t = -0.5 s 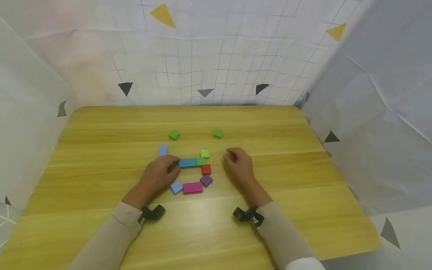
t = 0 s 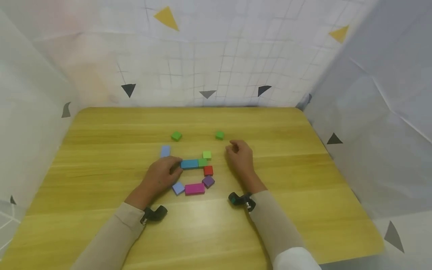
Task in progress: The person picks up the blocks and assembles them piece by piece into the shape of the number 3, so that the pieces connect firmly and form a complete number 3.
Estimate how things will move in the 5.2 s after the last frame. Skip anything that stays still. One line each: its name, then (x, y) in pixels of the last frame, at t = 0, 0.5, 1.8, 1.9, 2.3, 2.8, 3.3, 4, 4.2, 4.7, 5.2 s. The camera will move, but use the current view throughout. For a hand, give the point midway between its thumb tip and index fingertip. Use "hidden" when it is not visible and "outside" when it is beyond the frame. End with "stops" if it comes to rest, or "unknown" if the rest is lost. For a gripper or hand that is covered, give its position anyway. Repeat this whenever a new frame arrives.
small green square block: (220, 135) (220, 135) (217, 136) (216, 136) (213, 138) (212, 140) (211, 139) (209, 141) (207, 142) (206, 143) (205, 144)
right hand: (233, 145) (236, 135) (224, 137) (224, 138) (222, 138) (220, 140) (218, 141) (215, 143) (214, 144) stops

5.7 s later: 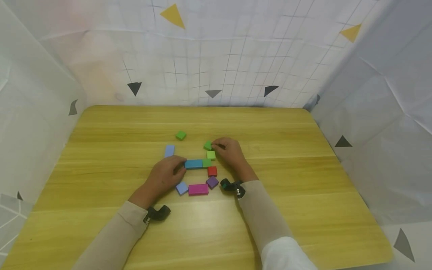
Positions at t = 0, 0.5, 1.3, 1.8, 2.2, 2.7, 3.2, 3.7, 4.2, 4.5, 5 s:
right hand: (216, 146) (216, 146) (216, 146) (216, 146) (217, 146) (216, 144) (198, 142) (180, 147) (173, 150) (175, 152) (178, 152)

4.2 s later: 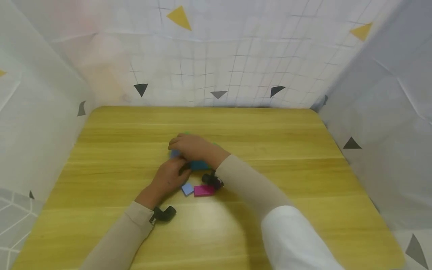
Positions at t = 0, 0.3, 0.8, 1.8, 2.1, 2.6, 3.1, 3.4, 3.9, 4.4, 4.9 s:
light blue rectangular block: (175, 153) (175, 153) (174, 153) (182, 150) (183, 148) (187, 146) (191, 144) (194, 143) (197, 143) (200, 143) (200, 142)
right hand: (179, 151) (180, 153) (183, 153) (192, 149) (193, 148) (195, 145) (200, 144) (202, 143) (205, 142) (208, 142) (208, 142)

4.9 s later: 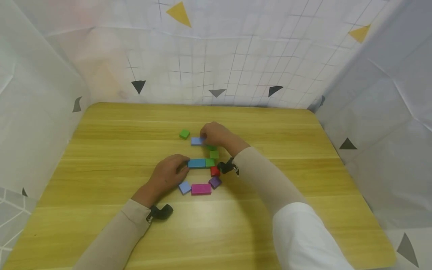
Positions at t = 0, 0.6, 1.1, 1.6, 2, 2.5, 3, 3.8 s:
right hand: (207, 141) (207, 140) (204, 137) (196, 136) (191, 135) (189, 135) (193, 137) (189, 140)

